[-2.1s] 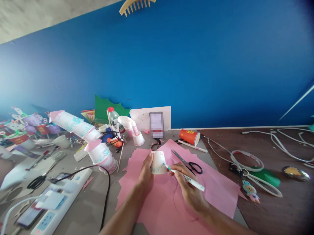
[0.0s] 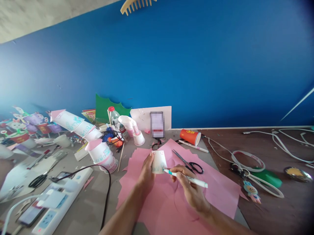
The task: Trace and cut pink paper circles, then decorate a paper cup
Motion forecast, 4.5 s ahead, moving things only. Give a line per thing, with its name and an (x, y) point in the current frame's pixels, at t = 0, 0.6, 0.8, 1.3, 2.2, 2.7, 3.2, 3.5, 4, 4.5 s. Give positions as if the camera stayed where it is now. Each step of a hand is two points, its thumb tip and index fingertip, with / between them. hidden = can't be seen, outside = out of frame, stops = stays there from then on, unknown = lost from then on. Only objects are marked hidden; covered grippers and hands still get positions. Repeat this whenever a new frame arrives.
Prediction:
white marker with teal tip: (185, 178) (184, 179) (184, 180) (184, 177) (186, 176) (185, 177) (186, 176) (185, 176) (189, 171) (185, 170)
right hand: (178, 171)/(171, 173) (176, 174)/(169, 175) (176, 173)/(169, 175) (176, 172)/(170, 174) (178, 170)/(172, 172) (178, 171)/(171, 174) (179, 169)/(173, 172) (179, 169)/(172, 173) (182, 166)/(176, 165) (181, 166)/(174, 160)

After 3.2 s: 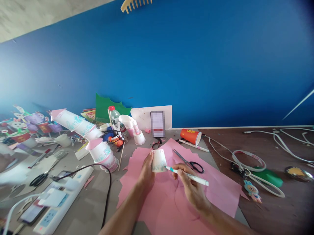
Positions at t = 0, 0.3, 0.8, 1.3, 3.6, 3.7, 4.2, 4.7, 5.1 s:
right hand: (179, 168)/(173, 171) (179, 169)/(172, 173) (183, 165)/(177, 164) (181, 165)/(174, 159) (178, 169)/(172, 170) (178, 168)/(172, 170) (180, 166)/(174, 160) (180, 167)/(173, 163) (178, 170)/(168, 166)

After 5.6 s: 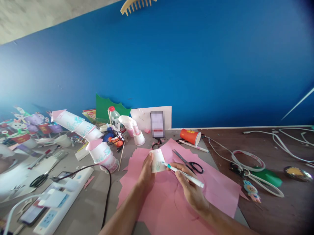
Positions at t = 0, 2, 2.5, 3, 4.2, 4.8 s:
right hand: (177, 170)/(168, 166) (177, 169)/(170, 171) (179, 169)/(172, 172) (181, 165)/(175, 168) (182, 165)/(175, 165) (178, 169)/(170, 170)

